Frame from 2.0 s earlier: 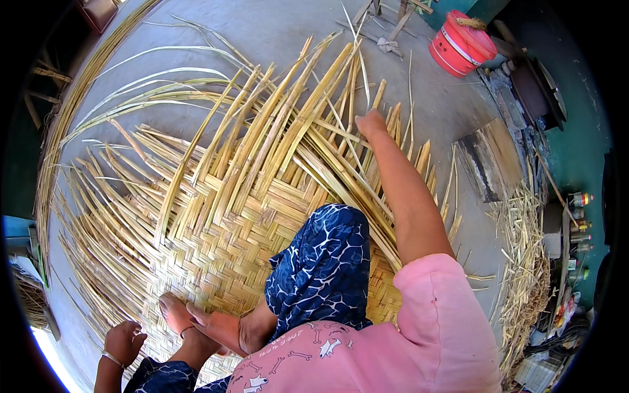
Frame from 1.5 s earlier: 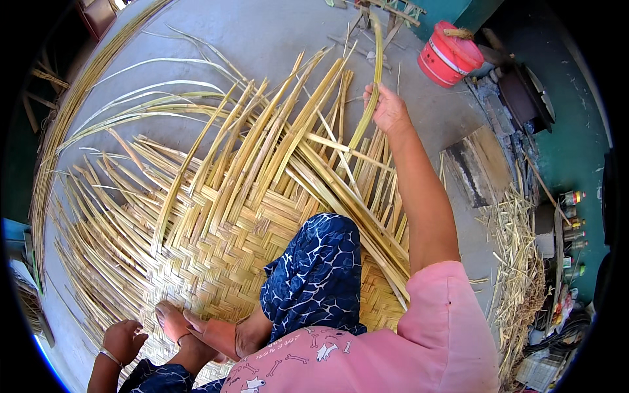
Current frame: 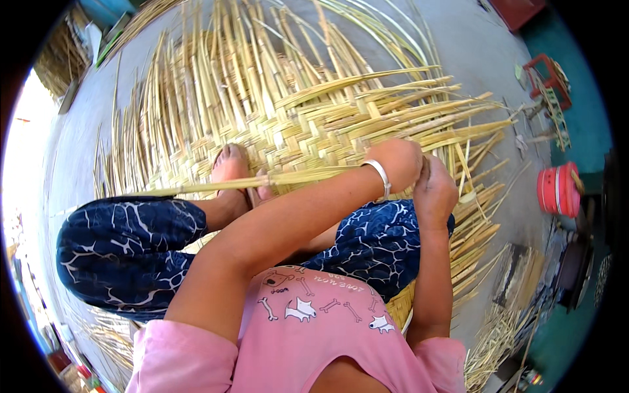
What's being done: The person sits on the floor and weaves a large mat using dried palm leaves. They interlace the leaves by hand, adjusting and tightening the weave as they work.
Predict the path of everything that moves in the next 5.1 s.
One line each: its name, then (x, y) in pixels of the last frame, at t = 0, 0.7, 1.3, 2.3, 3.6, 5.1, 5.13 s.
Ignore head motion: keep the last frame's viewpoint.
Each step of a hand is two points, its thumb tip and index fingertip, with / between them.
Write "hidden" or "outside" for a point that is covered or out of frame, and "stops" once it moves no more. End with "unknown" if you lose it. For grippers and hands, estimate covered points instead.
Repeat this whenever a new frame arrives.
loose yellow-green tapered leaf strip: (265, 181) (232, 198) (300, 107) (373, 85) (358, 80) (447, 126) (447, 128)
left hand: (415, 161)/(408, 163) (410, 170)/(403, 169) (355, 245)/(353, 242) (336, 175)/(329, 181) (302, 124)/(288, 130) (306, 131)/(289, 129) (307, 131)/(289, 128)
right hand: (424, 162)/(425, 164) (432, 157)/(433, 153) (332, 198)/(332, 193) (335, 158)/(339, 161) (334, 134)/(337, 134) (376, 124)/(374, 121) (375, 127)/(373, 124)

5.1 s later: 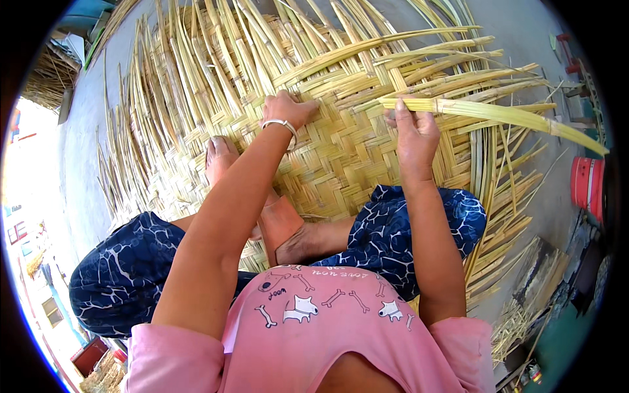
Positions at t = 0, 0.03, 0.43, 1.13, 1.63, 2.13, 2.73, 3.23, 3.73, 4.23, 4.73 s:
loose yellow-green tapered leaf strip: (491, 113) (492, 116) (484, 144) (435, 153) stops
olive-green weaving strip: (378, 41) (378, 41) (378, 41) (407, 34) (385, 27) (390, 37) (373, 21) (275, 28) (276, 39) (309, 36) (400, 21)
long tan weaving strips: hidden hidden hidden (390, 39) (380, 28) (407, 55) (434, 121) stops
left hand: (312, 107)/(293, 105) (314, 107)/(293, 103) (315, 104)/(293, 98) (336, 63)/(325, 51) (313, 71)/(308, 60) (318, 55)/(305, 61) (315, 73)/(306, 71) (296, 60)/(292, 72) (297, 61)/(292, 70) (303, 65)/(301, 64) (312, 74)/(309, 73)
right hand: (399, 102)/(396, 97) (398, 106)/(395, 101) (406, 126)/(402, 123) (359, 125)/(348, 138) (351, 123)/(342, 134) (346, 131)/(338, 141) (357, 40)/(361, 40) (308, 30)/(324, 19) (303, 10)/(306, 17) outside (371, 32)/(365, 29)

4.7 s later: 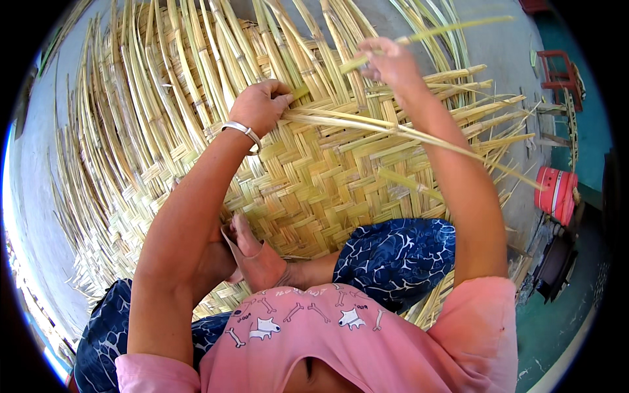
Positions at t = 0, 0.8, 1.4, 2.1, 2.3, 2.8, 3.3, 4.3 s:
olive-green weaving strip: (398, 43) (309, 98) (309, 98) (309, 98) (309, 98) (309, 98) hidden hidden
long tan weaving strips: (408, 133) (412, 92) (215, 51) (223, 50) (233, 47) (352, 37) (381, 60) (394, 70)
left hand: (289, 97)/(284, 95) (277, 115)/(268, 105) (247, 85)/(244, 101) (253, 91)/(247, 107) (259, 92)/(254, 99) (272, 96)/(270, 96) (283, 132)/(270, 104) unknown
right hand: (364, 51)/(356, 47) (367, 71)/(361, 67) (301, 43)/(304, 41) (271, 20)/(280, 18) (282, 4)/(281, 2) (340, 36)/(337, 29) (363, 65)/(357, 59) (329, 88)/(333, 87)

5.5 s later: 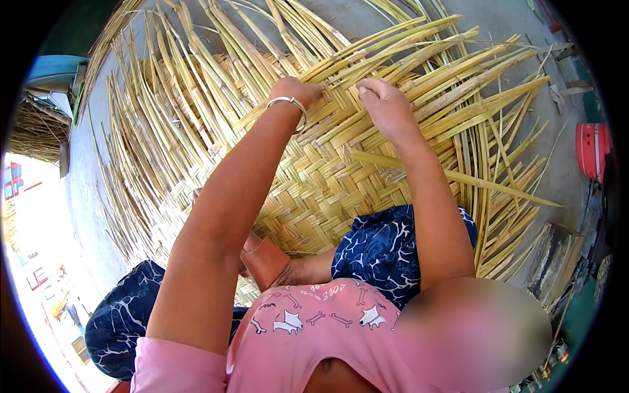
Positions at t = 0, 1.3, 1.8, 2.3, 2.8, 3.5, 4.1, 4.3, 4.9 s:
yellow-green weaving strip: (369, 41) (369, 41) (383, 24) (376, 21) (329, 7) (252, 22) (255, 26) (258, 25) (367, 7)
pale yellow weaving strip: (383, 51) (383, 51) (406, 30) (393, 27) (342, 10) (267, 18) stops
left hand: (323, 87)/(302, 93) (328, 93)/(312, 96) (349, 63)/(332, 51) (341, 61)/(331, 50) (326, 52)/(313, 46) (307, 43)/(302, 50) (306, 46)/(304, 51) (307, 45)/(306, 51) (309, 38)/(314, 46)
right hand: (363, 87)/(362, 85) (379, 77)/(370, 69) (398, 58)/(392, 57) (391, 56)/(383, 54) (391, 51)/(383, 50) (325, 48)/(325, 44) (320, 46)/(322, 39) (320, 50)/(322, 45) (320, 47)/(321, 31)

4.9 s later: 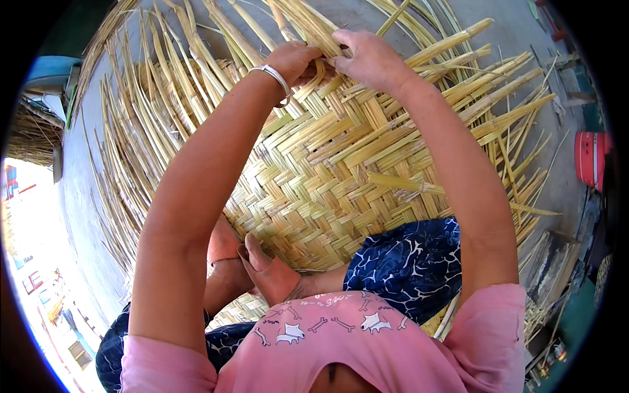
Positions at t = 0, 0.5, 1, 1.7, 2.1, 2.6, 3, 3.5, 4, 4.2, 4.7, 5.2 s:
pale yellow weaving strip: (285, 28) (273, 21) (269, 36) (372, 16) (383, 33) (385, 17) (379, 47) (415, 44) (376, 54) stops
left hand: (323, 47)/(327, 56) (304, 42)/(303, 54) (311, 51)/(305, 58) (296, 47)/(309, 55) (329, 112)/(313, 87) (330, 114)/(323, 89) (331, 113)/(328, 90) (333, 115)/(330, 95) (332, 171)/(336, 151) (309, 152)/(305, 138) (279, 94)/(289, 85) (281, 101)/(283, 79)
right hand: (336, 59)/(336, 42) (318, 55)/(321, 40) (313, 59)/(312, 52) (341, 36)/(338, 31) (363, 50)/(361, 43) (365, 47)/(372, 44) (374, 70)/(373, 64) (366, 66)/(367, 62) (326, 106)/(333, 101) (328, 103)/(330, 100) (341, 130)/(344, 124) (388, 115)/(384, 113)

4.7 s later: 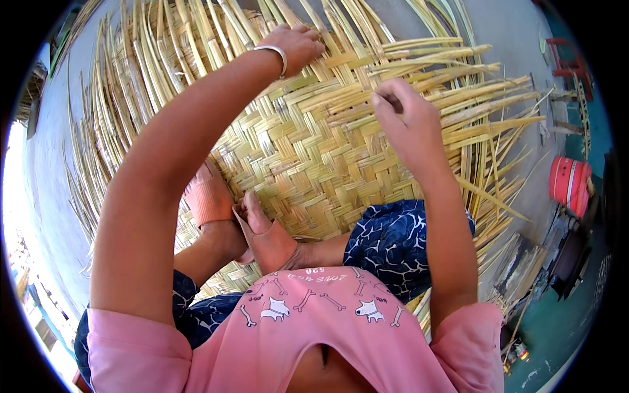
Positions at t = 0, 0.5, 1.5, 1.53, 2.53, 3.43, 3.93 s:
left hand: (302, 56)/(313, 50) (305, 63)/(309, 43) (301, 50)/(280, 53) (301, 49)/(282, 53) (300, 39)/(298, 41) (278, 44)/(288, 40) (287, 46)/(289, 37)
right hand: (378, 98)/(379, 94) (422, 97)/(416, 95) (337, 144)/(340, 141) (336, 145)/(338, 142) (341, 137)/(346, 132) (334, 131)/(340, 128) (328, 133)/(343, 130)

